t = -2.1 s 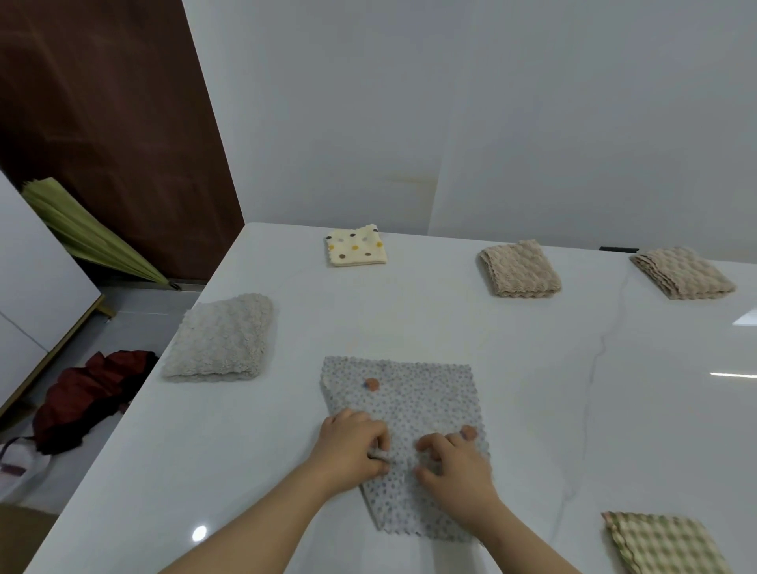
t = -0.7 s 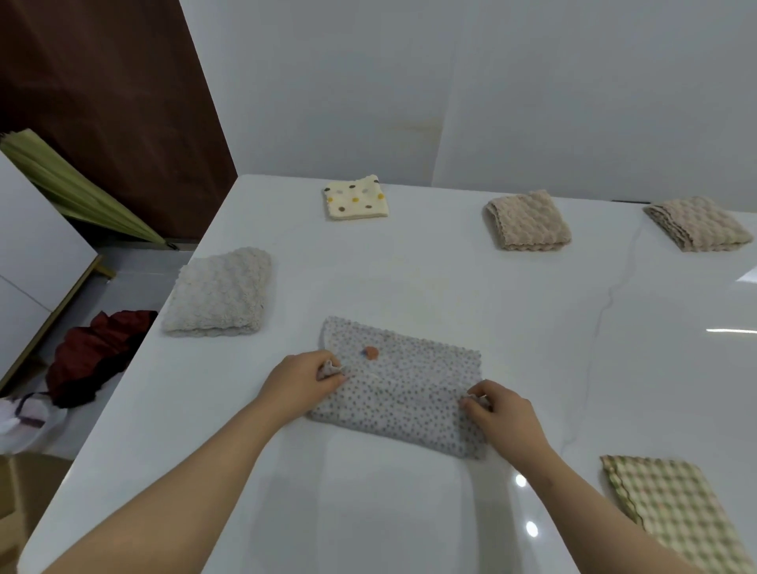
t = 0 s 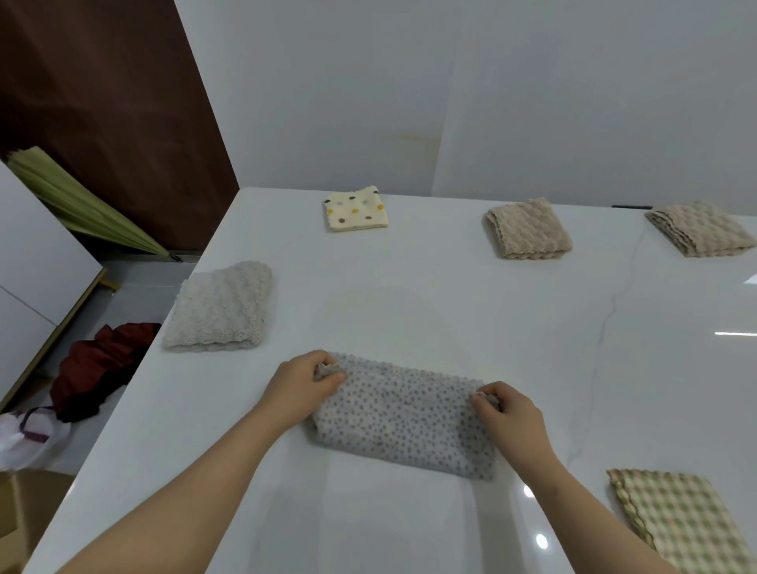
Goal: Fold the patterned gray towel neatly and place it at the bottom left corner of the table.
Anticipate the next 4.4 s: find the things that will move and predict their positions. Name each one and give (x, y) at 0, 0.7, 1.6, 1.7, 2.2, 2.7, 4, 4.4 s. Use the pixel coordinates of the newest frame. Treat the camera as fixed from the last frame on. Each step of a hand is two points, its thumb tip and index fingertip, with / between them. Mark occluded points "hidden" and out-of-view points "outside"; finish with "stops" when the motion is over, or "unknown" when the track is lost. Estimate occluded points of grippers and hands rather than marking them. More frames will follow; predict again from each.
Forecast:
gray dotted patterned towel: (405, 415) (397, 406) (398, 408) (399, 407) (398, 407) (401, 408) (433, 404) (431, 401)
left hand: (344, 369)/(339, 368) (331, 364)/(329, 367) (332, 363)/(329, 357) (328, 359)/(333, 341) (324, 352)/(328, 328) (343, 391)/(312, 359) (450, 432)/(436, 393) (414, 389)/(418, 388)
right hand: (475, 394)/(471, 404) (477, 380)/(471, 384) (481, 385)/(475, 388) (480, 385)/(475, 390) (487, 383)/(483, 390) (467, 391)/(492, 390) (488, 439)/(511, 421) (499, 413)/(510, 417)

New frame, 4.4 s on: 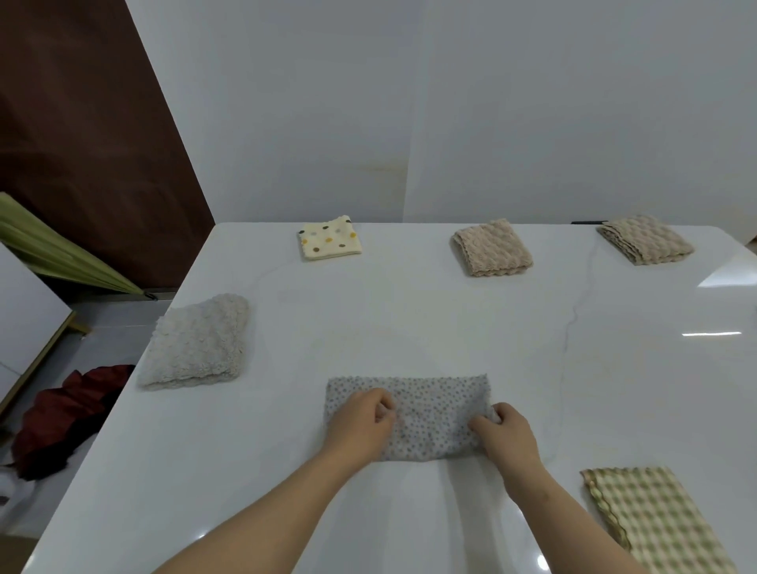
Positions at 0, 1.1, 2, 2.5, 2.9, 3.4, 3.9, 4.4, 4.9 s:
gray dotted patterned towel: (409, 418) (364, 415) (364, 445) (376, 519) (357, 557) (310, 563) outside outside outside
left hand: (392, 407)/(396, 406) (338, 410)/(333, 396) (333, 433)/(330, 436) (332, 532)/(345, 520) (302, 563)/(319, 532) (275, 572)/(259, 534) outside outside/(275, 539) outside/(286, 512)
right hand: (475, 424)/(484, 426) (393, 415)/(389, 416) (393, 456)/(394, 454) (415, 535)/(422, 496) outside outside outside outside/(322, 555) outside/(320, 514)

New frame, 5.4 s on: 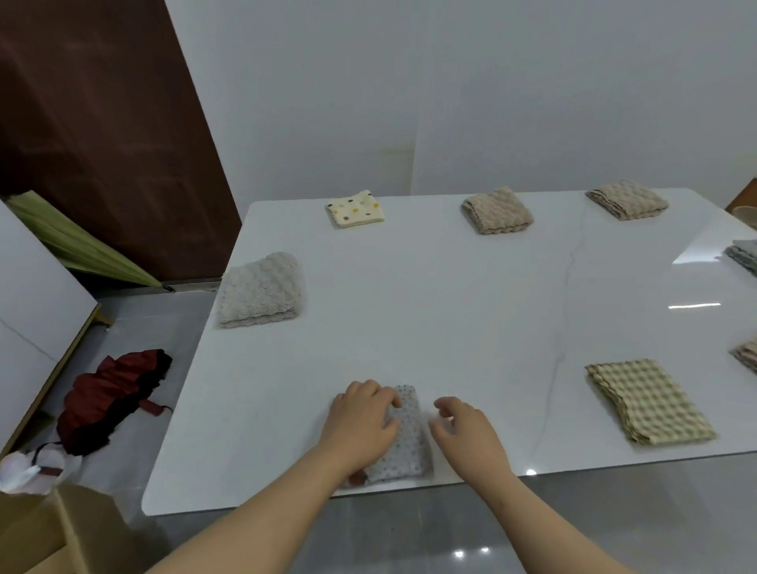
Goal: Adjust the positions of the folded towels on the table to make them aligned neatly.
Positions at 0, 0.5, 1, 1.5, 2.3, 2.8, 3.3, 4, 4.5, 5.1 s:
green checkered towel: (648, 401) (648, 401) (631, 406) (593, 401) (597, 412) (608, 412) (616, 413) stops
left hand: (398, 408)/(401, 390) (561, 385)/(558, 376) (639, 392)/(590, 369) (599, 408)/(583, 377) (583, 416)/(569, 385) (569, 400)/(565, 397) (563, 410)/(581, 408) (581, 399)/(572, 398) (614, 448)/(567, 376) (580, 377)/(570, 361)
right hand: (432, 416)/(433, 395) (615, 379)/(600, 373) (662, 400)/(661, 373) (633, 407)/(613, 389) (636, 421)/(611, 383) (638, 456)/(616, 419) (635, 395)/(651, 398) (637, 406)/(629, 380) (630, 437)/(605, 376) (638, 393)/(624, 378)

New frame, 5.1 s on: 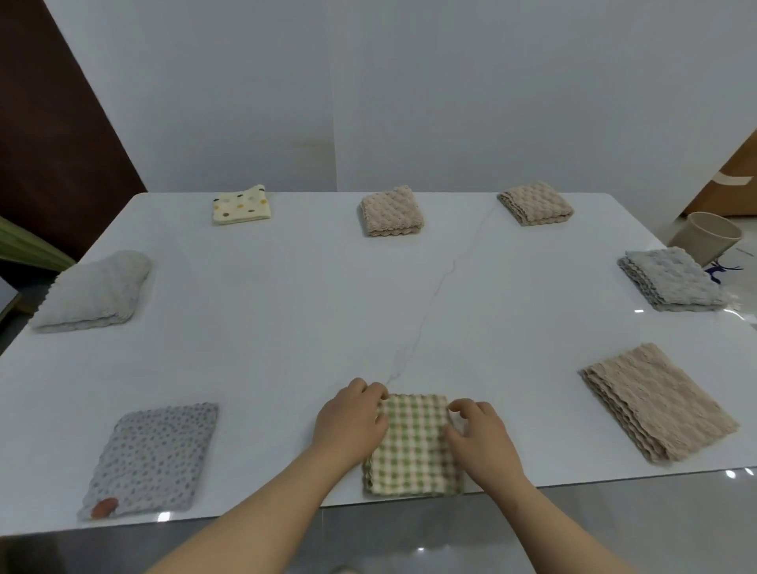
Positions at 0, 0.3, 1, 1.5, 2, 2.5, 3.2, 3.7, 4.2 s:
beige textured towel: (658, 401) (658, 401) (671, 401) (659, 403) (660, 411) (664, 422) (664, 422) (655, 421) (645, 416)
left hand: (384, 400)/(388, 381) (439, 388)/(444, 375) (606, 422)/(592, 406) (610, 416)/(587, 398) (629, 422)/(608, 406) (627, 431)/(614, 417) (624, 419)/(609, 402) (614, 407)/(601, 391) (606, 405)/(596, 391)
right hand: (447, 419)/(445, 400) (481, 403)/(473, 395) (668, 396)/(649, 386) (694, 406)/(683, 375) (701, 416)/(687, 402) (705, 427)/(697, 416) (703, 426)/(691, 409) (699, 412)/(686, 397) (687, 410)/(678, 396)

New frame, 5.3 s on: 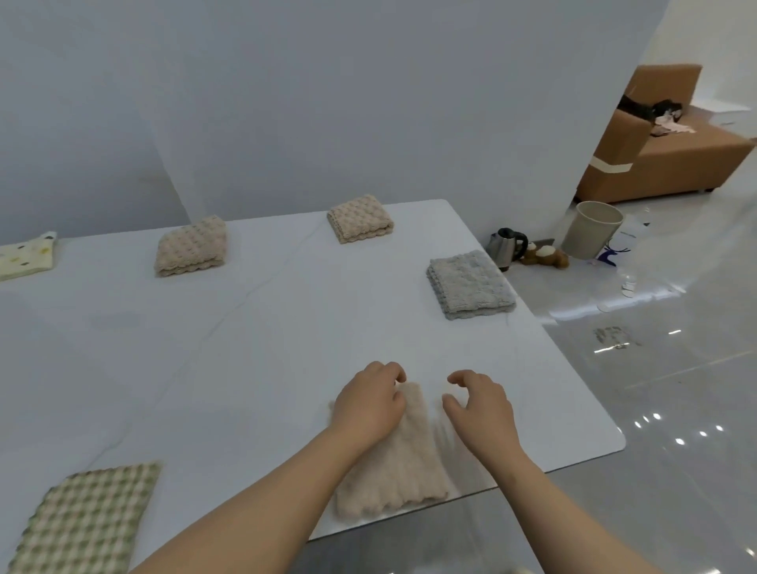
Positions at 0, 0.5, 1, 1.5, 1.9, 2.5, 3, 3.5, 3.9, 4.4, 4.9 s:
gray textured towel: (470, 284) (470, 284) (470, 282) (465, 291) (462, 297) (464, 294) (453, 297) (456, 291) (454, 298) (460, 289) (462, 288)
left hand: (396, 381)/(403, 367) (549, 329)/(541, 320) (522, 282)/(510, 277) (473, 276)/(460, 273) (466, 294)/(443, 300) (470, 295)/(470, 303) (466, 296)/(453, 309) (468, 292)/(446, 293) (471, 292)/(445, 300) (470, 298)/(478, 303) (473, 294)/(479, 300)
right hand: (447, 390)/(446, 372) (590, 333)/(574, 320) (574, 285)/(555, 279) (516, 262)/(503, 260) (480, 262)/(472, 261) (475, 261)/(450, 253) (450, 256)/(426, 253) (452, 255)/(437, 257) (456, 268)/(427, 267) (461, 259)/(466, 250) (463, 259)/(469, 250)

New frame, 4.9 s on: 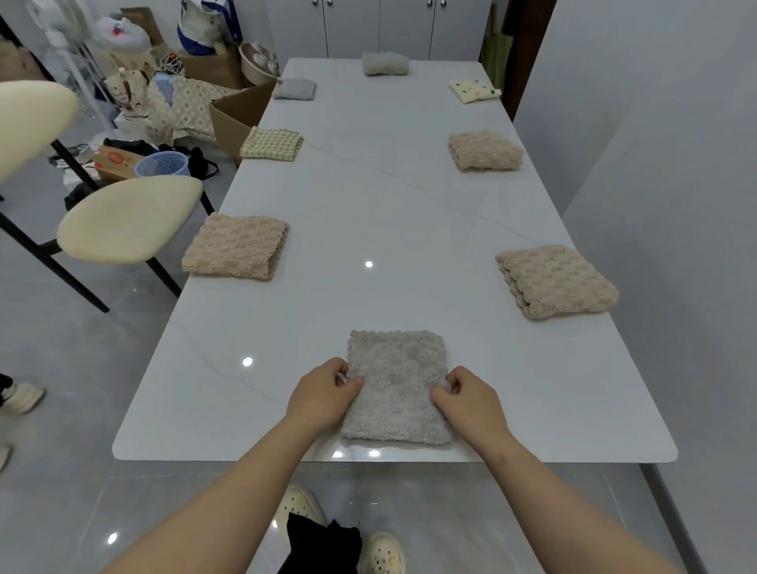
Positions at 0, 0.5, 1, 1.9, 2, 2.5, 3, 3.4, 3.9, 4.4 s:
gray textured towel: (397, 387) (393, 361) (394, 357) (382, 359) stops
beige textured towel: (556, 281) (556, 281) (556, 281) (556, 281) (553, 282) (537, 281) (539, 277) (530, 275) (517, 264) (523, 252)
left hand: (360, 371)/(351, 379) (357, 344)/(352, 350) (361, 319)/(359, 305) (577, 302)/(554, 268) (563, 288)/(532, 267) (537, 266)/(507, 275) (547, 268)/(500, 269) (536, 266)/(521, 282) (519, 261)/(520, 278) (535, 258)/(533, 273)
right hand: (432, 384)/(447, 393) (428, 352)/(431, 361) (438, 334)/(443, 325) (626, 322)/(614, 314) (627, 301)/(620, 297) (592, 266)/(586, 252) (581, 248)/(562, 236) (554, 233)/(535, 218) (528, 219)/(504, 209) (536, 217)/(504, 205)

